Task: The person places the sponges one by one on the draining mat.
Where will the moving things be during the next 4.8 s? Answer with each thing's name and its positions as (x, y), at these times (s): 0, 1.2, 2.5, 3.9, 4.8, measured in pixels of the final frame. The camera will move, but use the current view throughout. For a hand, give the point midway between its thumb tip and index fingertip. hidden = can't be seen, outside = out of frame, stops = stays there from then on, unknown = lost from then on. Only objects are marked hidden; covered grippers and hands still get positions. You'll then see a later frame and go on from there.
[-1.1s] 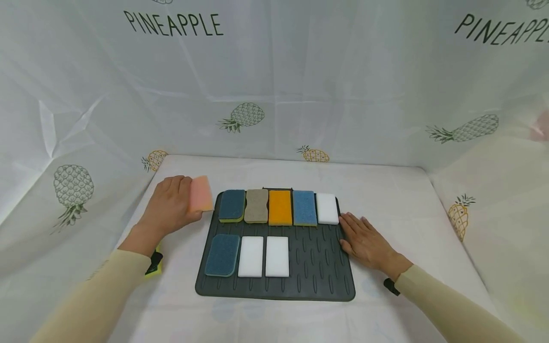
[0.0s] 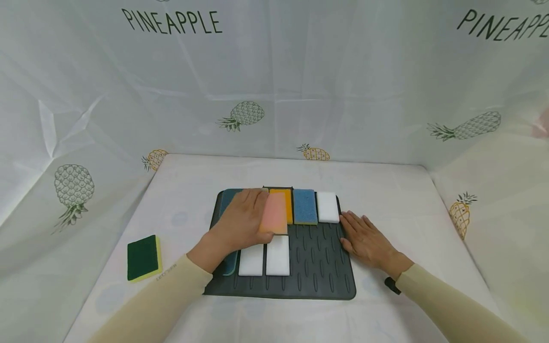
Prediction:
pink sponge: (273, 213) (308, 252) stops
left hand: (270, 214) (309, 256) (307, 257) (297, 248) (151, 250)

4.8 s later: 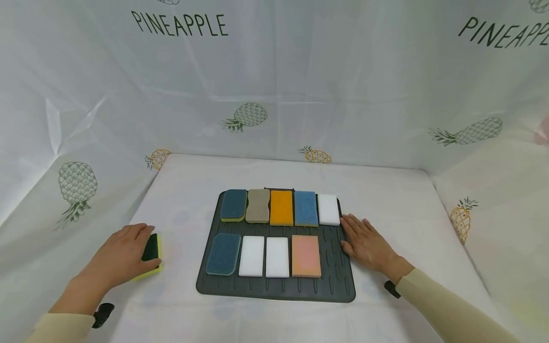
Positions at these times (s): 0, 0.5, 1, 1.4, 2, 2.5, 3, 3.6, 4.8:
green and yellow sponge: (150, 254) (150, 254) (153, 254) (154, 248) (158, 227) (174, 210) (216, 200) (290, 220) (343, 257)
left hand: (152, 249) (148, 255) (146, 260) (144, 253) (153, 230) (166, 213) (211, 204) (290, 222) (345, 261)

